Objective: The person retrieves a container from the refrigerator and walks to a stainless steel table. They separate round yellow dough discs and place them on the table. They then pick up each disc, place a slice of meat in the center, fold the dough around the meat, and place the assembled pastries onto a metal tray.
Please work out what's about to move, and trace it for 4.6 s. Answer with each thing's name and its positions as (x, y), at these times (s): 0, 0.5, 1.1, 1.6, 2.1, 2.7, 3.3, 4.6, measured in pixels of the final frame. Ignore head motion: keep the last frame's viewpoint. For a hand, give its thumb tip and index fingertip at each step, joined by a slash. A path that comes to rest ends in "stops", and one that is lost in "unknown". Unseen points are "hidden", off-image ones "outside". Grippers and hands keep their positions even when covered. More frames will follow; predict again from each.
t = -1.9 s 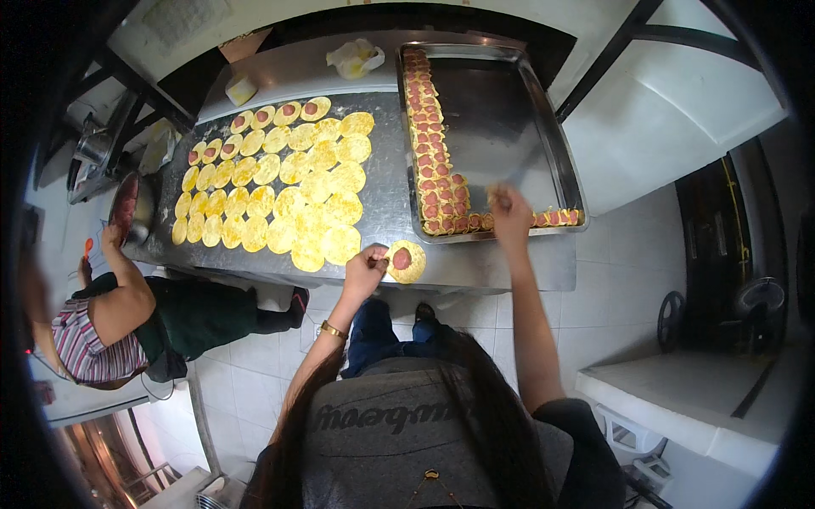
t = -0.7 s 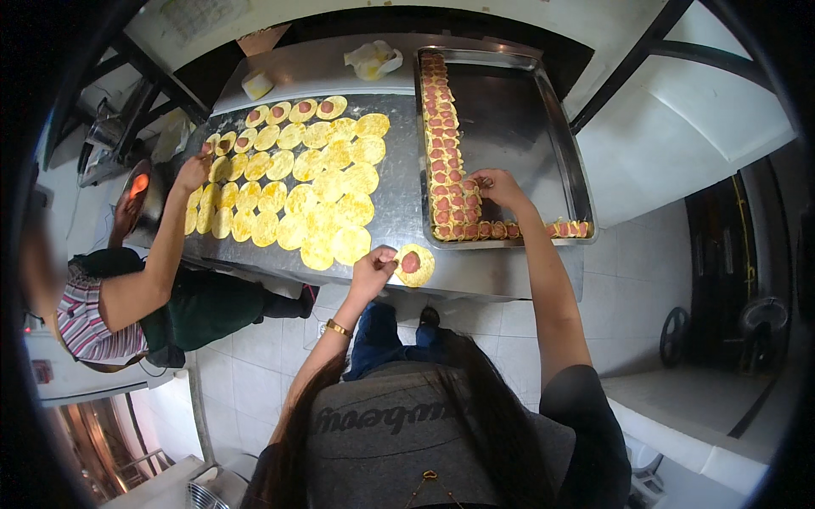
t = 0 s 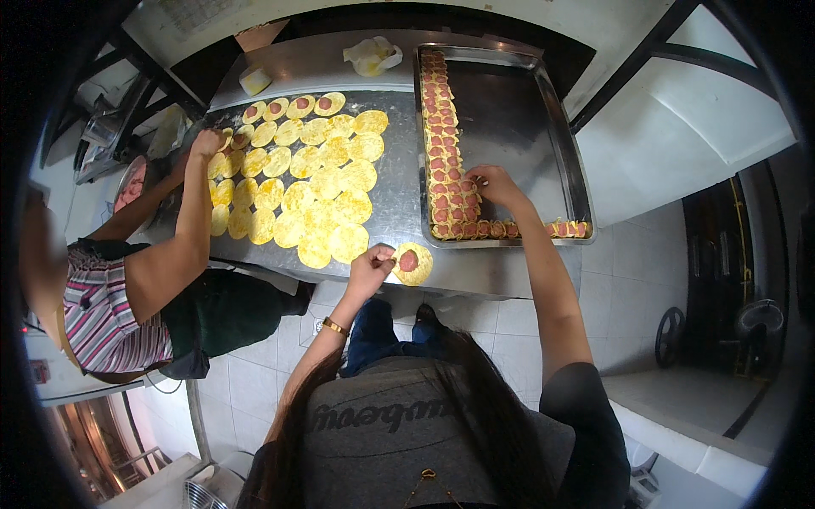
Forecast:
left hand: (392, 262)/(392, 255) (393, 262)/(393, 255) (395, 261)/(394, 255) (394, 259)/(393, 254) (384, 268)/(382, 257) (393, 273)/(394, 259) (395, 279)/(387, 270) (403, 275)/(391, 268)
right hand: (481, 185)/(467, 175) (486, 195)/(471, 180) (495, 201)/(480, 183) (491, 200)/(482, 194) (424, 268)/(425, 253) (419, 270)/(416, 258) (419, 270)/(416, 257) (413, 264)/(402, 255)

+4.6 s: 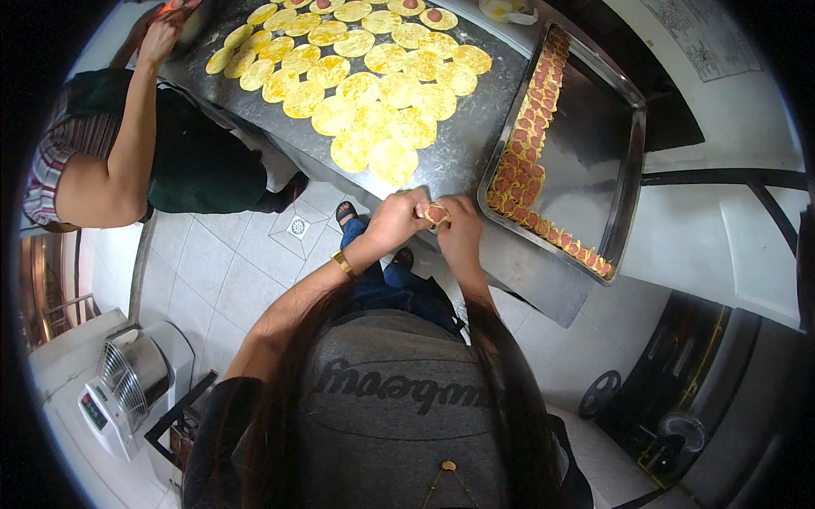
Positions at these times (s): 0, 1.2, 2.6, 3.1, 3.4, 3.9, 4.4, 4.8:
yellow dough disc with meat: (436, 214) (436, 209) (559, 162) (545, 163) stops
yellow dough disc with meat: (438, 18) (438, 18) (438, 18) (438, 18) (438, 18) (438, 18) (452, 22) (424, 31)
small metal utensil: hidden hidden (373, 202) (370, 208) (380, 194) (331, 128) (291, 130) hidden
left hand: (430, 221)/(421, 208) (426, 215)/(421, 203) (380, 208)/(382, 193) (379, 216)/(380, 203) (383, 202)/(387, 190) (337, 136)/(339, 122) (298, 133)/(301, 124) (391, 81)/(398, 78)
right hand: (446, 215)/(439, 201) (449, 215)/(443, 196) (551, 165)/(555, 154) (544, 171)/(542, 154) (545, 174)/(541, 160) (484, 54)/(491, 51) (472, 33)/(469, 30) (466, 67)/(461, 58)

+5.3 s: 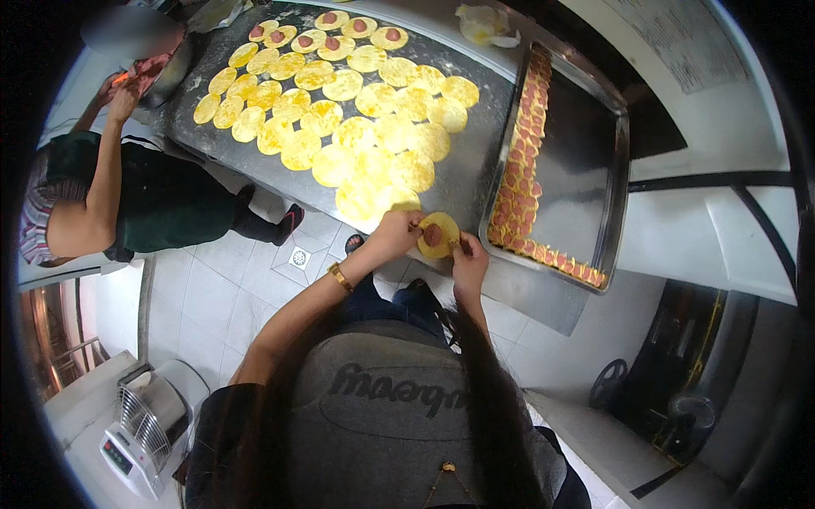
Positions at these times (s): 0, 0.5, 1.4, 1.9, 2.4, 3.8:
yellow dough disc with meat: (437, 235) (438, 241) (434, 244) (432, 243) (440, 238) (543, 177)
small metal utensil: hidden hidden (415, 244) hidden hidden (364, 246)
left hand: (420, 231)/(424, 220) (420, 242)/(423, 229) (424, 248)/(419, 242) (428, 251)/(427, 235) (434, 244)/(428, 231) (373, 253)/(372, 238)
right hand: (454, 242)/(455, 233) (441, 244)/(442, 231) (441, 245)/(440, 230) (446, 243)/(443, 229) (447, 241)/(441, 223) (537, 185)/(532, 167)

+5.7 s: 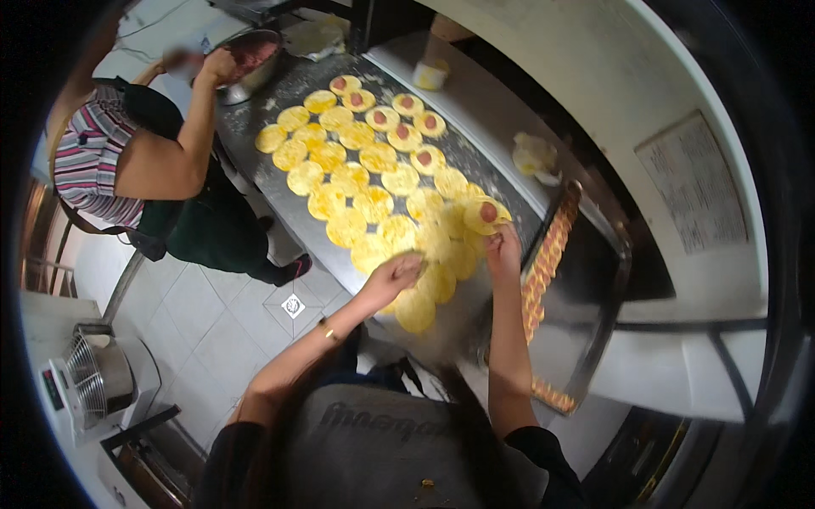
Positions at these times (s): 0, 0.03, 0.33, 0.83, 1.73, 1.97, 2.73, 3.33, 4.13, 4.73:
yellow dough disc with meat: (485, 214) (480, 226) (448, 325) (442, 349) (445, 348) (445, 347) (442, 349) (444, 345) (442, 341) (436, 339)
left hand: (411, 271)/(416, 261) (423, 267)/(428, 258) (433, 323)/(439, 314) (425, 343)/(432, 328) (431, 351)/(434, 338) (432, 346)/(432, 340) (435, 351)/(431, 337) (434, 345)/(431, 333) (430, 342)/(434, 331) (430, 337)/(431, 328)
right hand: (500, 223)/(500, 216) (492, 236)/(493, 228) (465, 331)/(466, 321) (455, 357)/(464, 344) (450, 353)/(457, 342) (445, 349)/(451, 337) (450, 349)/(448, 339) (447, 344)/(447, 330) (445, 340)/(445, 324) (443, 339)/(441, 323)

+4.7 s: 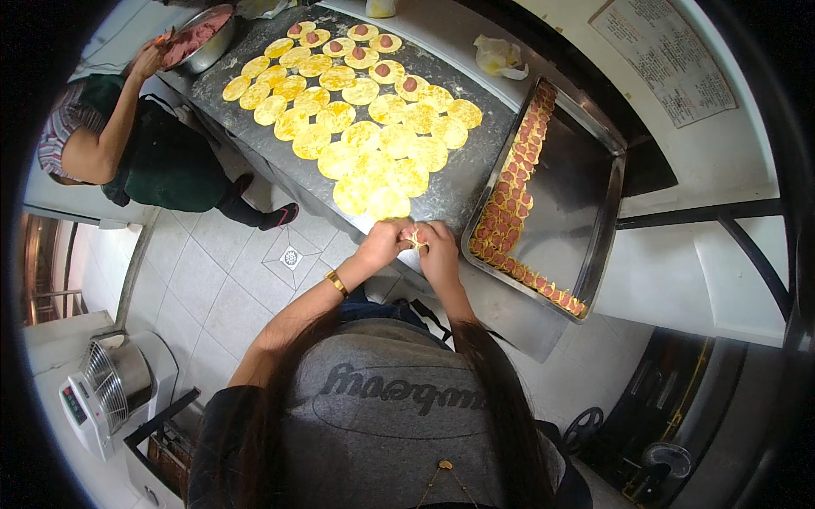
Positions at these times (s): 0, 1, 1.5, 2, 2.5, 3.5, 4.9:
yellow dough disc with meat: (413, 238) (531, 188) hidden hidden hidden (529, 189) (529, 189)
yellow dough disc with meat: (385, 42) (385, 42) (385, 42) (385, 42) (417, 52) (429, 257) (421, 255)
small metal utensil: hidden (324, 245) (297, 245) (253, 281) (276, 215) hidden hidden
left hand: (411, 243)/(410, 232) (331, 252)/(332, 241) (308, 250)/(305, 239) (264, 279)/(259, 275) (287, 212)/(287, 206) (415, 248)/(422, 240) (411, 258)/(411, 249)
right hand: (425, 243)/(419, 225) (530, 196)/(527, 182) (503, 121)/(502, 112) (410, 59)/(415, 57) (433, 63)/(433, 60) (440, 269)/(450, 262) (427, 262)/(431, 250)

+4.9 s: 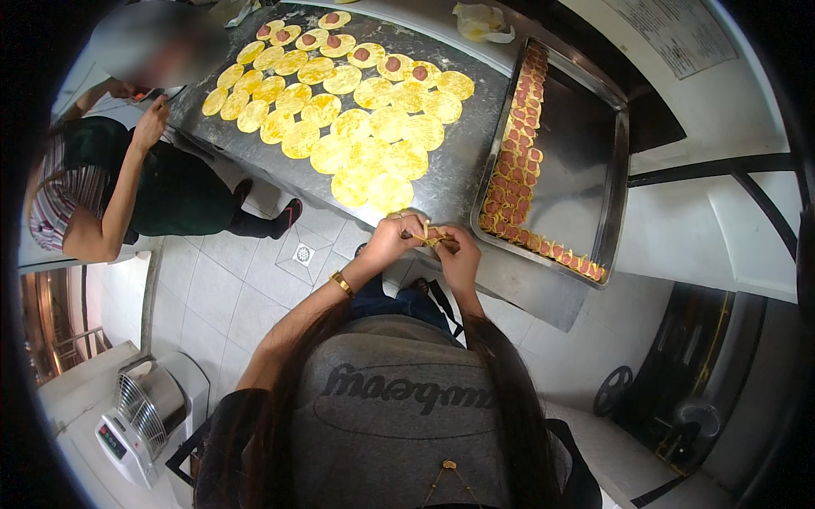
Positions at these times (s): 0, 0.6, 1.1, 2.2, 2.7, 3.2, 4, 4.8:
yellow dough disc with meat: (432, 237) (431, 237) (431, 236) (437, 231) (468, 212) (539, 144) (532, 148) hidden
small metal utensil: hidden (417, 240) hidden hidden hidden (356, 266) (337, 237) (264, 245)
left hand: (422, 241)/(420, 231) (424, 246)/(423, 231) (428, 243)/(420, 229) (428, 233)/(431, 222) (407, 234)/(414, 222) (363, 273)/(364, 259) (346, 245)/(347, 231) (271, 247)/(271, 236)
right hand: (439, 242)/(442, 230) (443, 244)/(439, 227) (440, 240)/(436, 226) (441, 240)/(442, 222) (469, 221)/(472, 202) (537, 146)/(540, 132) (541, 156)/(539, 141) (362, 33)/(374, 28)

